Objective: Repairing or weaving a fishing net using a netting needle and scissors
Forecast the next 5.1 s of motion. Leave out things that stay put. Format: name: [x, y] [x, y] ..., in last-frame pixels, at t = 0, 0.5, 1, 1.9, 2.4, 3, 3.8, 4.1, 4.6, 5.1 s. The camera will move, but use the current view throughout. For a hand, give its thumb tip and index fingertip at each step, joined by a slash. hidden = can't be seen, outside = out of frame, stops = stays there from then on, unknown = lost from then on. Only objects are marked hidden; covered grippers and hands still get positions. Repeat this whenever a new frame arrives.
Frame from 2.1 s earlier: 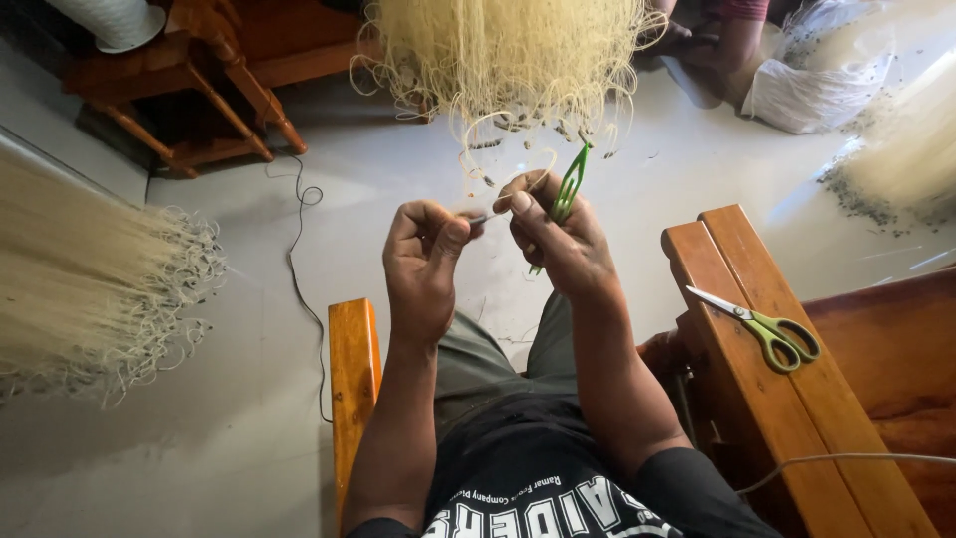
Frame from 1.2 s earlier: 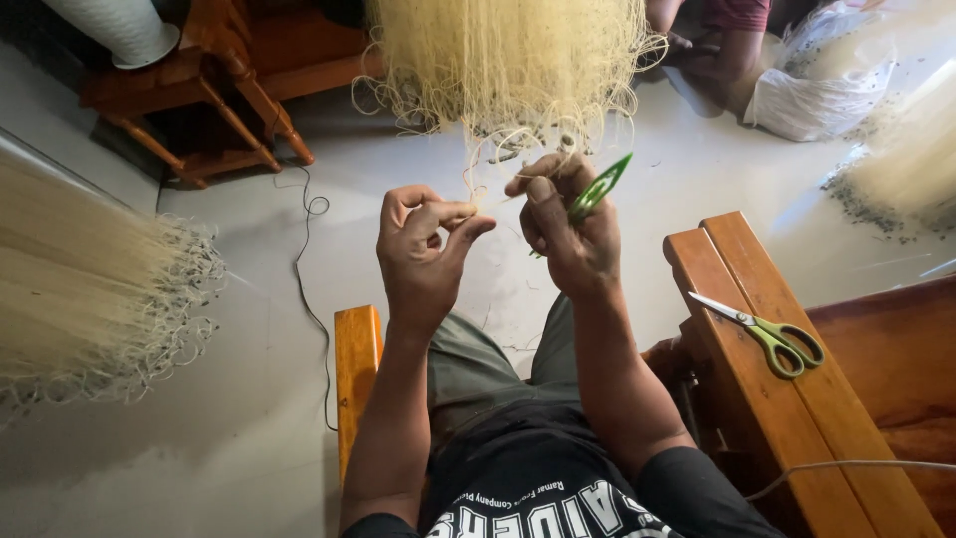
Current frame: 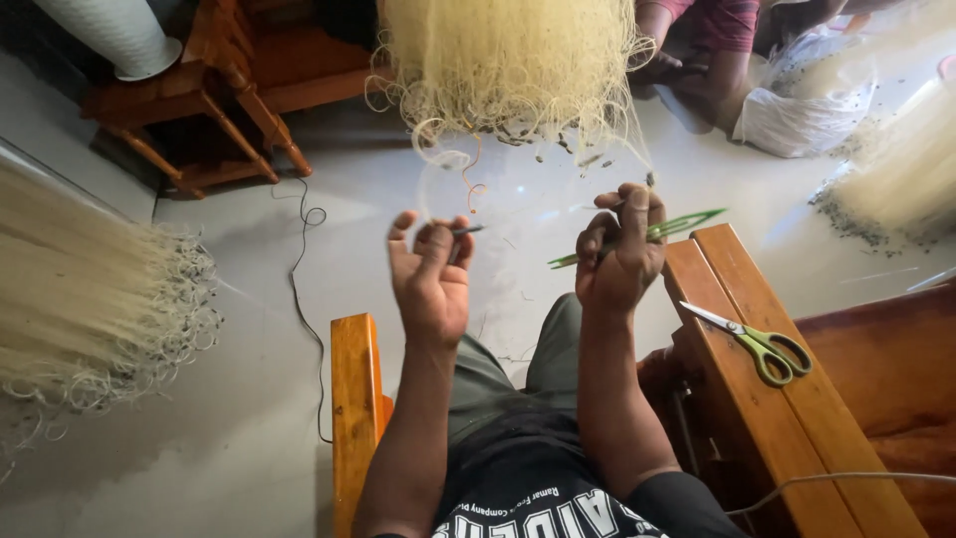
green netting needle: [639, 238] [581, 261] [692, 270] [536, 269] [687, 321] [653, 236] [593, 292] [609, 254] [580, 247] [580, 245]
pale yellow fishing net with sinkers: [508, 75] [507, 65] [502, 58] [501, 56] [505, 55] [504, 63] [499, 53] [498, 58] [499, 63] [496, 69]
left hand: [443, 231]/[413, 218] [513, 254]/[508, 240] [384, 183]/[383, 165] [450, 258]/[475, 251] [358, 138]/[369, 110] [383, 238]/[366, 245] [426, 138]/[442, 128] [371, 170]/[348, 186] [322, 221]/[291, 237] [323, 231]/[291, 243]
right hand: [639, 196]/[626, 192] [522, 251]/[511, 218] [676, 225]/[675, 239] [515, 258]/[492, 258] [661, 274]/[626, 309] [646, 196]/[636, 193] [551, 280]/[535, 253] [584, 228]/[574, 215] [551, 216]/[542, 229] [559, 214]/[537, 224]

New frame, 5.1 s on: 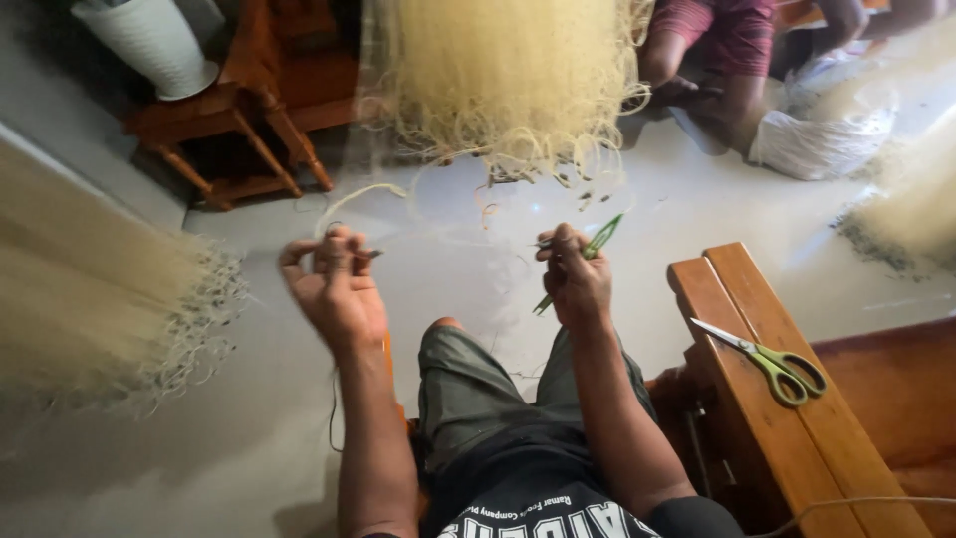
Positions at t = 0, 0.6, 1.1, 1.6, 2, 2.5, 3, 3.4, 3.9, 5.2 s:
green netting needle: [584, 257] [522, 259] [561, 292] [572, 256] [587, 251] [605, 245] [616, 252] [596, 259] [535, 275] [602, 271]
left hand: [339, 237]/[309, 248] [467, 266]/[447, 249] [398, 172]/[407, 155] [398, 192]/[412, 179] [386, 204]/[386, 197] [403, 231]/[398, 234] [398, 267]/[391, 265] [353, 278]/[361, 280] [462, 276]/[453, 272] [387, 247]/[398, 239]
right hand: [563, 226]/[543, 236] [483, 237]/[462, 236] [501, 285]/[512, 270] [527, 238]/[547, 230] [539, 226]/[566, 215] [572, 214]/[591, 210] [583, 225]/[598, 218] [555, 238]/[571, 225] [521, 270]/[492, 267] [591, 236]/[573, 240]

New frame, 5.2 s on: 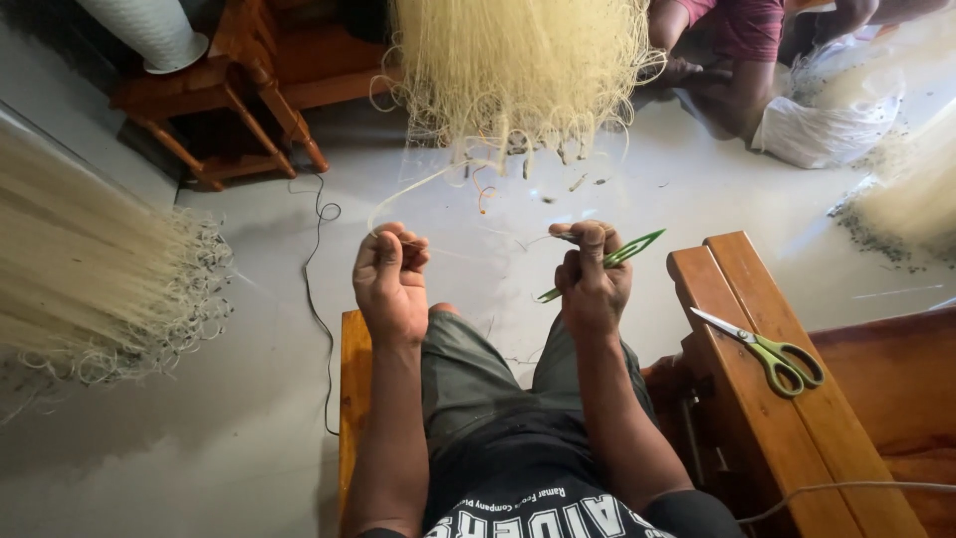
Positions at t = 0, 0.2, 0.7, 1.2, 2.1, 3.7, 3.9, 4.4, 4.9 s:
green netting needle: [605, 265] [611, 263] [632, 259] [635, 255] [599, 271] [752, 305] [703, 260] [668, 253] [629, 267]
pale yellow fishing net with sinkers: [520, 84] [516, 81] [513, 91] [515, 102] [522, 85] [524, 65] [527, 62] [526, 73] [516, 76]
left hand: [385, 236]/[396, 229] [387, 241]/[393, 229] [448, 280]/[447, 275] [461, 295]/[449, 287] [361, 273]/[356, 269] [426, 152]/[428, 138] [406, 206]/[416, 186] [367, 269]/[382, 254] [523, 262]/[550, 256]
right hand: [595, 228]/[576, 232] [608, 229]/[588, 231] [631, 224]/[623, 213] [627, 224]/[626, 208] [561, 257]/[562, 248] [753, 252]/[717, 256] [708, 226]/[688, 213] [665, 215]/[642, 210] [607, 247]/[565, 228]

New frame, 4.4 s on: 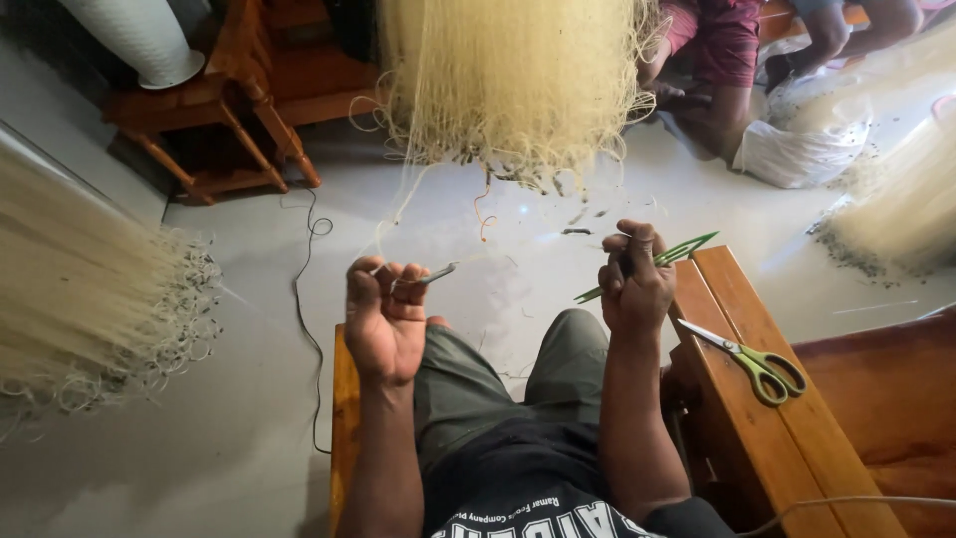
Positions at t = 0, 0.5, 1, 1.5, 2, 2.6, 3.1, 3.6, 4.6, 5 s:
green netting needle: [650, 265] [613, 276] [705, 321] [755, 242] [666, 244] [788, 255] [625, 222] [605, 223] [581, 230] [592, 232]
pale yellow fishing net with sinkers: [514, 93] [504, 95] [503, 86] [511, 106] [518, 93] [528, 78] [523, 58] [515, 73] stops
left hand: [359, 277]/[374, 263] [511, 271]/[537, 266] [456, 148]/[482, 119] [490, 229]/[504, 213] [604, 245]/[621, 234] [590, 205]/[589, 196] [429, 255]/[507, 288] [463, 251]/[458, 250] [513, 232]/[501, 238] [533, 230]/[514, 242]
right hand: [646, 228]/[624, 224] [591, 257]/[552, 239] [678, 281]/[642, 282] [758, 204]/[743, 201] [664, 224]/[617, 229] [779, 227]/[764, 224] [603, 206]/[587, 220] [597, 205]/[576, 208] [587, 219]/[544, 221] [576, 225]/[556, 223]

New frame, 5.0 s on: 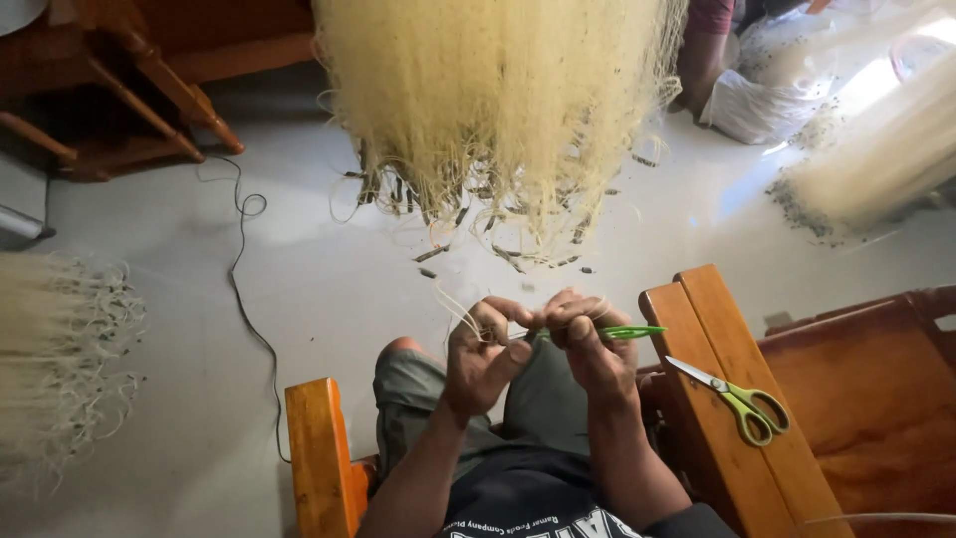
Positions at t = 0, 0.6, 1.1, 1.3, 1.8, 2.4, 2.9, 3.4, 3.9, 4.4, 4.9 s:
green netting needle: [597, 333] [604, 296] [570, 290] [557, 290] [548, 292] [588, 275] [607, 276] [636, 279] [701, 353] [752, 304] [712, 283]
pale yellow fishing net with sinkers: [496, 123] [509, 82] [480, 81] [476, 79] [457, 87] [470, 105] [495, 113] [508, 87] outside outside [475, 67]
left hand: [525, 339]/[500, 348] [337, 277]/[345, 256] [269, 311]/[268, 285] [234, 312]/[231, 286] [229, 314]/[230, 293] [327, 316]/[322, 306] [395, 302]/[388, 293] [454, 288]/[445, 282] [559, 283]/[566, 275] [462, 227]/[462, 216] [429, 271]/[432, 258]
right hand: [578, 325]/[550, 315] [588, 270]/[571, 268] [549, 268]/[539, 256] [533, 272]/[524, 253] [522, 273]/[517, 256] [571, 249]/[567, 236] [593, 248]/[591, 236] [618, 248]/[602, 242] [649, 336]/[623, 317] [758, 271]/[731, 261] [719, 246]/[693, 239]

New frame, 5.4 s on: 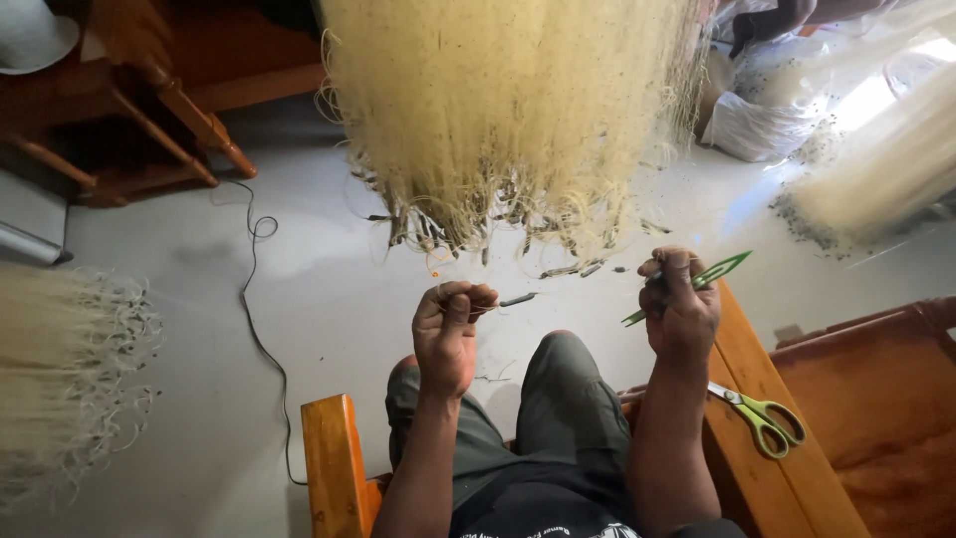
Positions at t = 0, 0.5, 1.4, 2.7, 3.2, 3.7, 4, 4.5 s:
green netting needle: [690, 285] [679, 288] [857, 409] [573, 393] [785, 398] [864, 348] [783, 335] [883, 405]
pale yellow fishing net with sinkers: [508, 126] [515, 120] [490, 69] [480, 156] [484, 124] [520, 107] [514, 106] [511, 97]
left hand: [460, 298]/[466, 287] [466, 294]/[469, 282] [527, 177]/[538, 163] [501, 401]/[502, 397] [600, 315]/[613, 311] [624, 301]/[629, 287] [482, 313]/[499, 291] [548, 220]/[571, 229]
right hand: [682, 251]/[662, 253] [660, 256]/[644, 259] [840, 371]/[823, 376] [567, 389]/[542, 404] [738, 379]/[745, 386] outside/[936, 352] [768, 299]/[770, 297] outside

